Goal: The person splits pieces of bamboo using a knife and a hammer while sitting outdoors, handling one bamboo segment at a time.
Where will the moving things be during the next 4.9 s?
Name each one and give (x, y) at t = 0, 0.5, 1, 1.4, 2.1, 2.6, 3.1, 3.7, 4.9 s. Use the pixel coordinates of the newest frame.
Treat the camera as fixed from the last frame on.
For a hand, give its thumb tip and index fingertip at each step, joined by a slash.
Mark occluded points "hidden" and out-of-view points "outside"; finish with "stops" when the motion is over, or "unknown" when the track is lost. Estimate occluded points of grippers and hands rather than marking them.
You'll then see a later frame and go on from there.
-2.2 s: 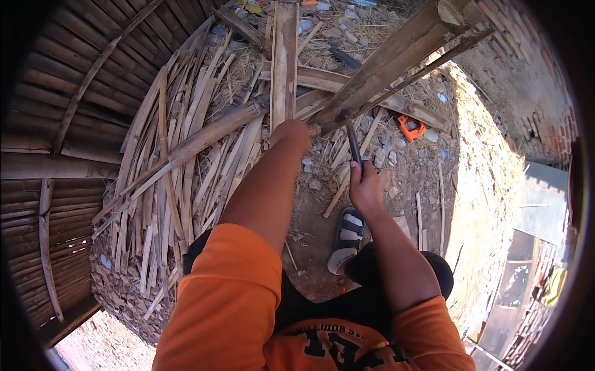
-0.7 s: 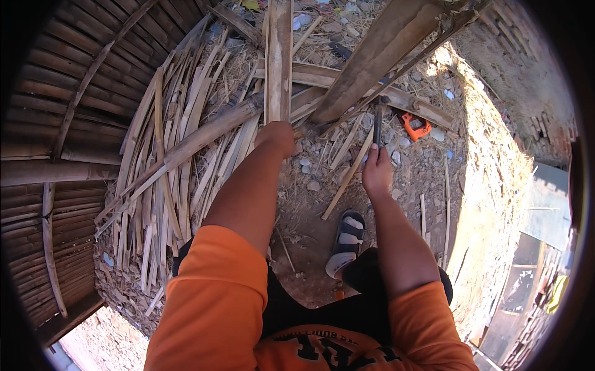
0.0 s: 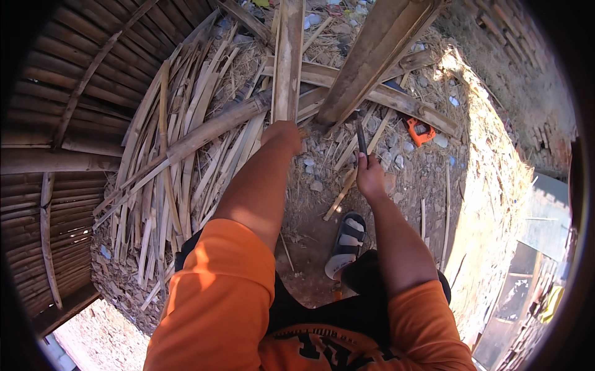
wooden-handled knife: (318, 129) (315, 131) (316, 128) (317, 127) (317, 170) (220, 124) (164, 87) (161, 84) (168, 84)
dark-handled hammer: (361, 139) (355, 140) (350, 134) (368, 132) (437, 115) (362, 170) (299, 198) stops
wide split bamboo segment: (372, 54) (342, 50) (295, 40) (310, 68) stops
thin bamboo strip: (395, 58) (363, 58) (219, 140) (234, 104) (278, 148) (278, 148) (251, 147) (260, 157) (445, 194)
left hand: (289, 142)/(287, 138) (286, 146)/(283, 142) (287, 155)/(280, 156) (305, 136)/(294, 158) (317, 194)/(306, 211) (226, 177)/(246, 186) (177, 105)/(190, 120) (176, 110)/(184, 121) (194, 105)/(195, 109)
right hand: (365, 151)/(365, 161) (358, 153)/(357, 164) (352, 146)/(345, 156) (365, 142)/(355, 151) (426, 131)/(421, 139) (367, 185)/(373, 185) (323, 156)/(330, 136) (313, 182)/(313, 173) (413, 261)/(417, 260)

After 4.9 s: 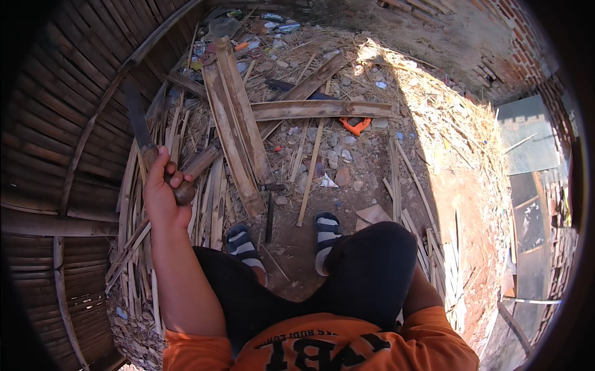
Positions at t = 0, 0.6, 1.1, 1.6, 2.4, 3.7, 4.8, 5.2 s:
wooden-handled knife: (145, 141) (141, 140) (135, 144) (146, 134) (199, 77) (188, 83) (184, 84) (183, 90)
dark-handled hammer: (270, 213) (270, 213) (270, 213) (270, 213) (270, 213) (270, 213) (272, 207) (294, 198)
wide split bamboo segment: (244, 111) (244, 111) (235, 104) (293, 56) (259, 85) (247, 86) (239, 97) (239, 97)
left hand: (161, 150)/(163, 153) (156, 153)/(161, 165) (149, 159)/(153, 169) (166, 153)/(167, 164) (192, 149)/(190, 151) (179, 153)/(181, 157) (174, 158)/(177, 161) (176, 163)/(176, 171)
right hand: (400, 236)/(404, 234) (285, 142)/(292, 138) (258, 147)/(265, 140) (267, 124)/(272, 118) (272, 164)/(274, 157) (271, 166)/(273, 158) (269, 236)/(270, 230) (303, 205)/(307, 190)

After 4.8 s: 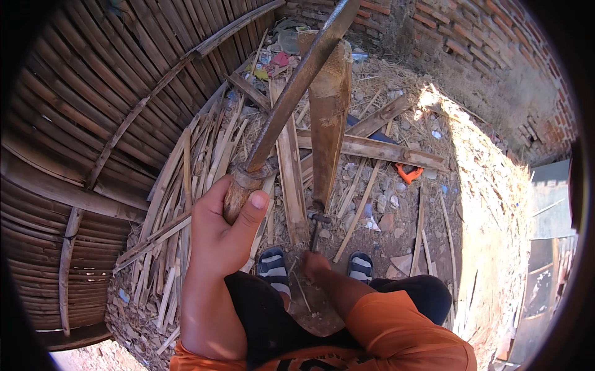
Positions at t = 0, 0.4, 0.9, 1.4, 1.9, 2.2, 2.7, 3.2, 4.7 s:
wooden-handled knife: (286, 107) (289, 116) (267, 106) (302, 120) (306, 125) (297, 117) (294, 116) (305, 122) (299, 125)
dark-handled hammer: (315, 237) (344, 236) hidden (491, 144) (491, 141) hidden hidden hidden hidden
wide split bamboo segment: (329, 121) (329, 121) (329, 121) (347, 167) (375, 218) stops
left hand: (263, 191)/(258, 188) (266, 197)/(254, 199) (223, 186)/(210, 188) (262, 204)/(239, 205) (247, 210)/(222, 212) (227, 201)/(196, 206) (231, 197)/(196, 204) (244, 207)/(205, 206) (206, 217)/(187, 187)
right hand: (303, 264)/(305, 258) (348, 244)/(354, 229) (534, 185)/(517, 173) (372, 140)/(398, 148) (408, 144)/(407, 149) (537, 171)/(517, 142) (556, 158)/(540, 125) (537, 157)/(523, 137) (546, 139)/(530, 116)

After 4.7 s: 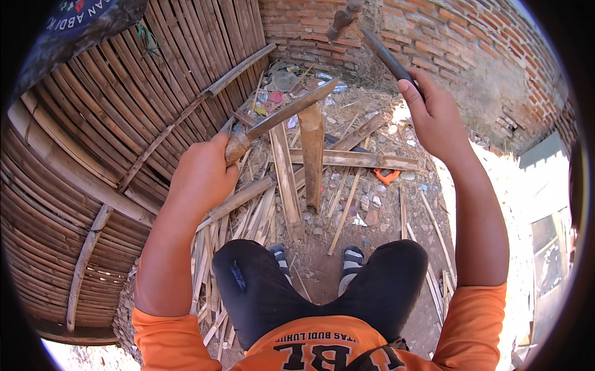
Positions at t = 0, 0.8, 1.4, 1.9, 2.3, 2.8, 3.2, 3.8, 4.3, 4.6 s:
wooden-handled knife: (273, 121) (274, 124) (272, 127) (269, 128) (271, 131) (274, 132) (272, 133) stops
dark-handled hammer: (383, 54) (381, 59) (394, 49) (362, 94) (364, 90) (401, 49) (407, 50) (385, 64) (388, 65) (399, 44)
left hand: (231, 164)/(223, 151) (229, 171)/(222, 156) (228, 173)/(223, 160) (226, 174)/(220, 163) (227, 176)/(221, 164) (230, 177)/(225, 163) (229, 178)/(223, 165) stops
right hand: (397, 87)/(398, 83) (395, 93)/(397, 83) (404, 85)/(408, 77) (387, 106)/(393, 98) (390, 111)/(397, 109) (406, 89)/(408, 86) (410, 89)/(414, 85) (401, 97)/(406, 100) (397, 97)/(403, 98) (400, 85)/(406, 85)

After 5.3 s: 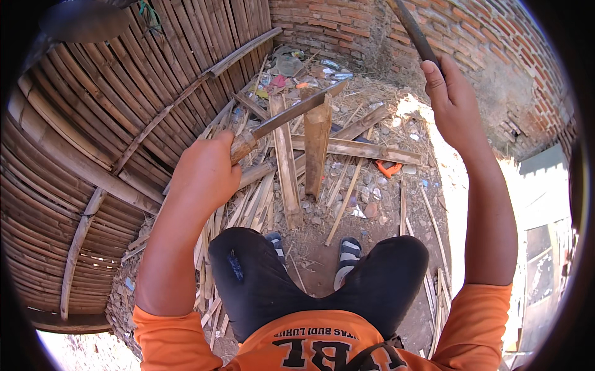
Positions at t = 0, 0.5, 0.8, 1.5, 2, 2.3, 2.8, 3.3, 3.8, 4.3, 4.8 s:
wooden-handled knife: (280, 119) (275, 119) (275, 120) (275, 122) (266, 120) (266, 120) (266, 121) (273, 124) stops
dark-handled hammer: (415, 33) (373, 94) (414, 49) (406, 59) (374, 96) (369, 96) (375, 77) (427, 41) (381, 81) (375, 88) (427, 46)
right hand: (417, 72)/(420, 74) (398, 106)/(407, 107) (418, 81)/(420, 85) (406, 101)/(413, 107) (398, 118)/(406, 121) (398, 108)/(405, 112) (397, 98)/(402, 96) (421, 79)/(424, 83) (398, 105)/(405, 106) (397, 112)/(407, 113) (424, 84)/(429, 91)

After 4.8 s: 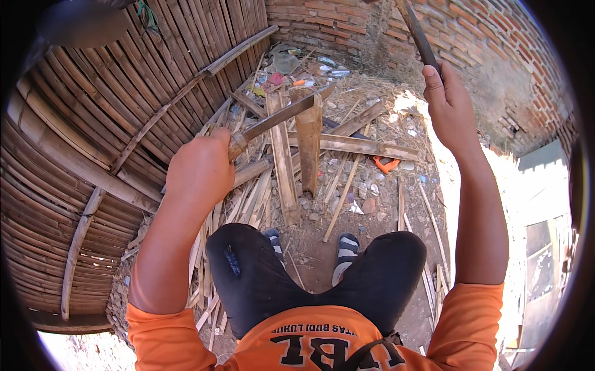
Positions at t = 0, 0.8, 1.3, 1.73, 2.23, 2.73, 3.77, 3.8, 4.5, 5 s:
dark-handled hammer: (419, 39) (404, 55) (358, 102) (337, 120) (352, 88) (390, 52) (360, 74) (371, 63) (372, 95) (407, 54)
left hand: (223, 163)/(216, 150) (224, 163)/(218, 152) (227, 165)/(220, 153) (226, 165)/(219, 153) (229, 168)/(221, 157) (235, 169)/(228, 158) (235, 166)/(231, 159) (237, 167)/(233, 159) (250, 162)/(233, 150) (248, 158)/(231, 153)
right hand: (416, 77)/(423, 84) (399, 98)/(406, 100) (382, 127)/(389, 124) (370, 137)/(377, 131) (378, 119)/(387, 114) (387, 109)/(396, 110) (383, 110)/(390, 113) (383, 112)/(390, 114) (391, 116)/(402, 120) (413, 93)/(423, 103)

